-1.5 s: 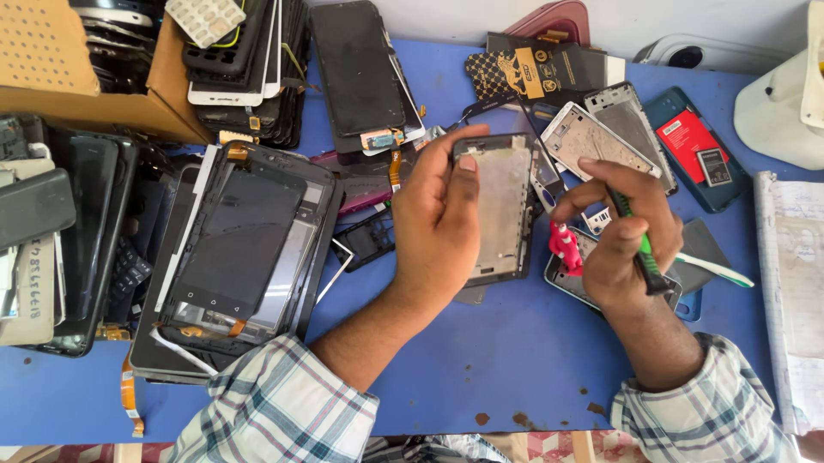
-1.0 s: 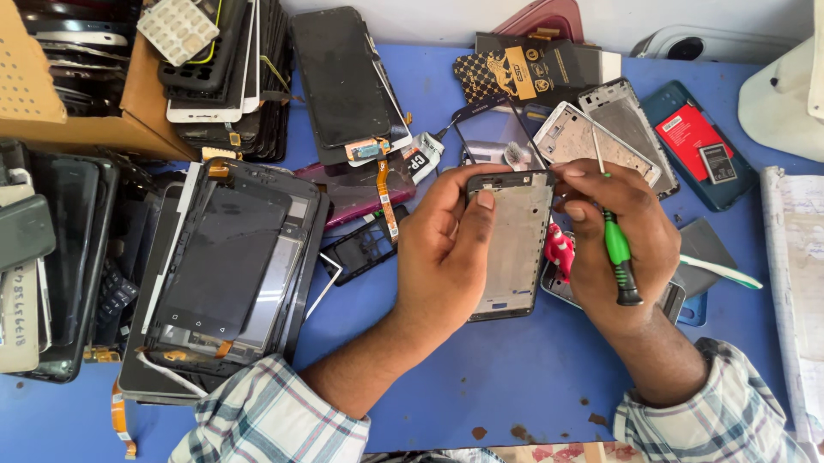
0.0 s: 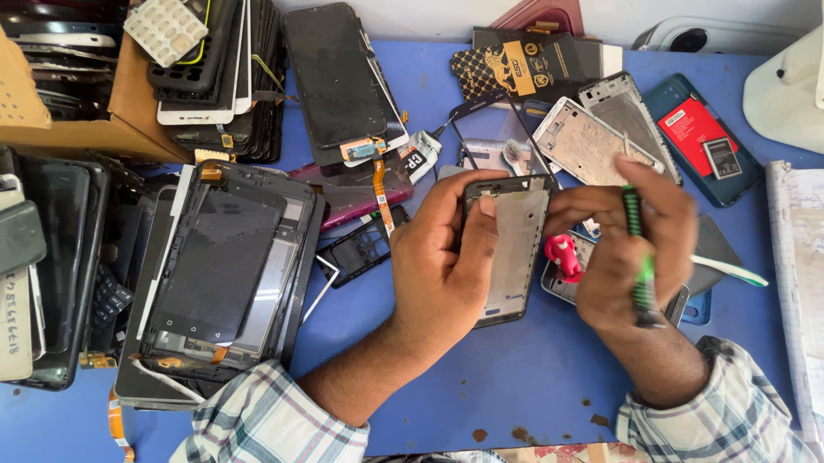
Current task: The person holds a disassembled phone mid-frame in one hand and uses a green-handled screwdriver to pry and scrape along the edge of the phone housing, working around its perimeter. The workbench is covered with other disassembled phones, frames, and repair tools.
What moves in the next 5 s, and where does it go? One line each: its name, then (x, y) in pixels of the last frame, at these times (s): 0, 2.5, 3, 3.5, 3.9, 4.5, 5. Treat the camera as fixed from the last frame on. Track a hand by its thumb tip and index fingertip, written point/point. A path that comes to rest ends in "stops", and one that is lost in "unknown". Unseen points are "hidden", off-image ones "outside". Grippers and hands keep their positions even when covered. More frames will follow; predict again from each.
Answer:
black-edged metal phone mid-frame: (507, 251) hidden hidden (520, 228) (518, 232) (522, 243) (526, 247)
green-handled screwdriver: (636, 238) hidden hidden (630, 259) (597, 258) (584, 278) (595, 286)

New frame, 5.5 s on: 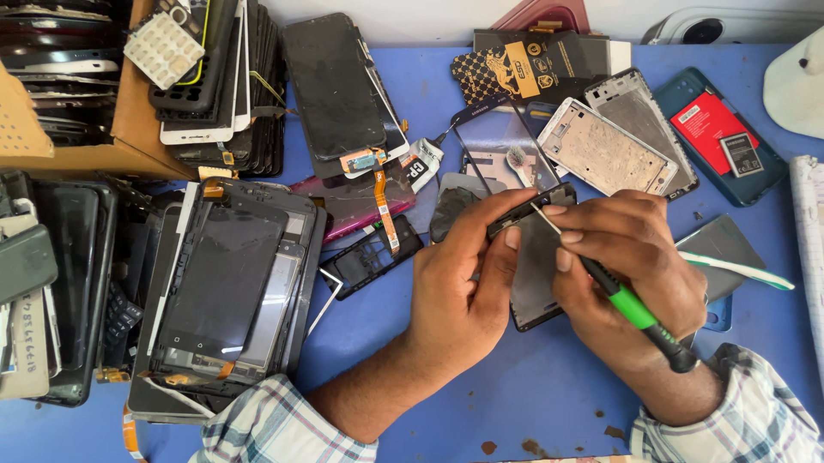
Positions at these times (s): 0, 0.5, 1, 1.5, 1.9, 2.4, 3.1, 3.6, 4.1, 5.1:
black-edged metal phone mid-frame: (537, 257) (535, 261) (533, 261) (537, 258) (520, 259) (520, 261) (519, 272) (523, 244) (475, 227) (433, 195)
green-handled screwdriver: (618, 293) (610, 301) (607, 305) (633, 297) (629, 282) (655, 282) (636, 238) (662, 212) (637, 229) (639, 283)
left hand: (517, 229)/(525, 189) (519, 229)/(527, 192) (519, 234)/(530, 191) (513, 222)/(522, 185) (492, 210)/(503, 180) (494, 214)/(505, 184) (504, 220)/(496, 195) (539, 250)/(540, 199) (529, 236)/(526, 203) (479, 199)/(504, 174)
right hand: (554, 235)/(579, 237) (547, 242)/(569, 241) (546, 250)/(566, 248) (578, 226)/(599, 231) (577, 220)/(598, 219) (608, 231)/(619, 219) (578, 213)/(604, 188) (605, 187)/(629, 176) (590, 207)/(602, 188) (617, 234)/(575, 224)

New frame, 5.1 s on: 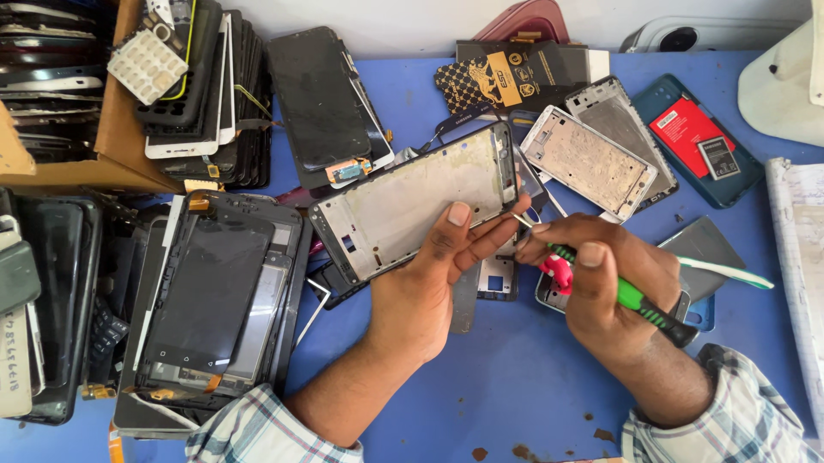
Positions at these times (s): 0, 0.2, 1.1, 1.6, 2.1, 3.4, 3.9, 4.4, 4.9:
green-handled screwdriver: (617, 286) (620, 291) (615, 290) (600, 286) (592, 280) (588, 279) (594, 276) stops
right hand: (593, 238)/(554, 229) (606, 250)/(559, 233) (588, 250)/(560, 229) (562, 236)/(547, 228) (556, 227)/(541, 221) (558, 236)/(538, 220) (558, 231)/(540, 217) (550, 228)/(534, 221) (557, 228)/(539, 215)

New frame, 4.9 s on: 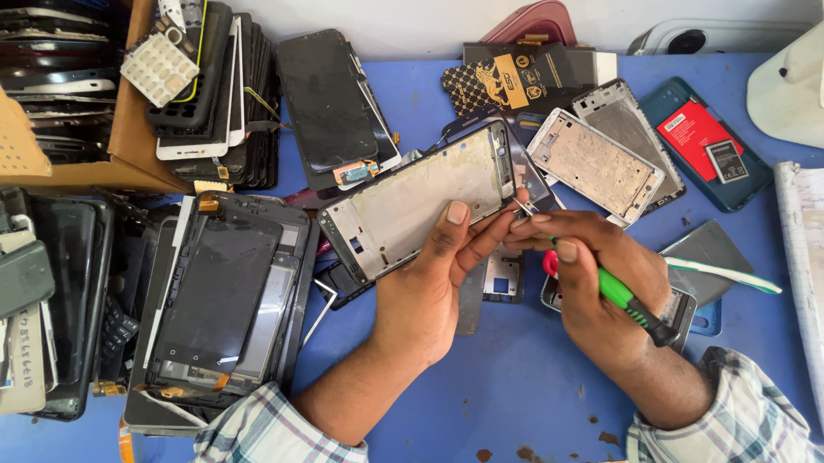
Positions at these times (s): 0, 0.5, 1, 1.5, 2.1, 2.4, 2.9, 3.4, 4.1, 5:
black-edged metal phone mid-frame: (420, 199) (433, 209) (424, 203) (526, 265) (550, 242) (535, 268) (538, 263) (510, 269) (467, 220) (478, 224)
green-handled screwdriver: (601, 279) (607, 284) (622, 280) (633, 255) (653, 235) (638, 259) (642, 254) (620, 249) (578, 217) (595, 223)
left hand: (458, 208)/(486, 182) (471, 218)/(492, 192) (469, 213)/(481, 202) (562, 287)/(552, 260) outside outside/(396, 455) (383, 448)/(372, 437) outside (394, 445)/(399, 437) (394, 453)/(397, 442)
right hand: (565, 233)/(547, 219) (572, 249)/(555, 219) (584, 232)/(581, 214) (614, 209)/(603, 192) (632, 188)/(620, 194) (617, 212)/(610, 215) (622, 199)/(612, 207) (589, 207)/(585, 204) (532, 197)/(539, 184) (554, 197)/(556, 191)

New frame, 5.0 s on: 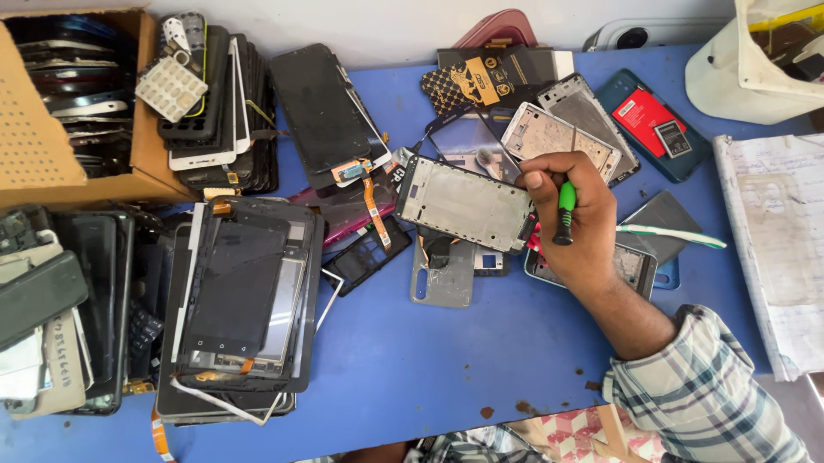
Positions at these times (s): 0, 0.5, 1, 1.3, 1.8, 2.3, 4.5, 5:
black-edged metal phone mid-frame: (469, 203) (473, 204) (476, 203) (479, 212) (497, 231) (498, 240) hidden (488, 246)
green-handled screwdriver: (568, 193) (573, 192) (578, 189) (580, 195) (589, 199) (585, 210) hidden (570, 203)
left hand: (406, 432)/(408, 422) (402, 423)/(402, 411) (389, 407)/(388, 394) (350, 389)/(347, 376) (339, 367)/(332, 353) (332, 372)/(322, 359) (337, 448)/(325, 427) (493, 421)/(469, 358)
right hand: (532, 174)/(533, 169) (537, 170)/(539, 167) (543, 168)/(544, 169) (545, 170)/(546, 173) (556, 169)/(557, 172) (555, 182)/(556, 183) unknown

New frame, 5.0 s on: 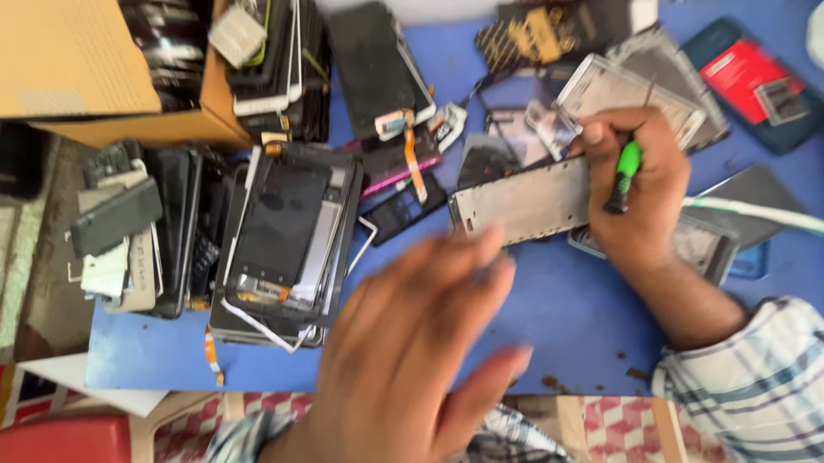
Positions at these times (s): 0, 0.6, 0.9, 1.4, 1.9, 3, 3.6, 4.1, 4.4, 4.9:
black-edged metal phone mid-frame: (528, 205) (569, 186) (562, 178) (539, 160) (516, 147) (510, 124) (510, 135) (510, 137) (494, 129) (492, 124)
green-handled screwdriver: (630, 157) (687, 144) (687, 146) (673, 140) (575, 233) (521, 243) (611, 178) (628, 180) (648, 185) (678, 174)
left hand: (499, 368)/(474, 293) (530, 166)/(549, 132) (500, 136)/(570, 128) (436, 133)/(532, 125) (418, 131)/(500, 120) (398, 118)/(511, 106) (427, 122)/(499, 115) (433, 125)/(489, 117) (397, 126)/(477, 116) (411, 126)/(466, 112)
right hand: (595, 123)/(596, 134) (657, 101)/(656, 102) (655, 94)/(658, 98) (617, 104)/(643, 91) (538, 211)/(535, 180) (488, 219)/(500, 208) (579, 154)/(600, 137) (598, 156)/(619, 138) (616, 160)/(624, 147) (660, 149)/(650, 145)

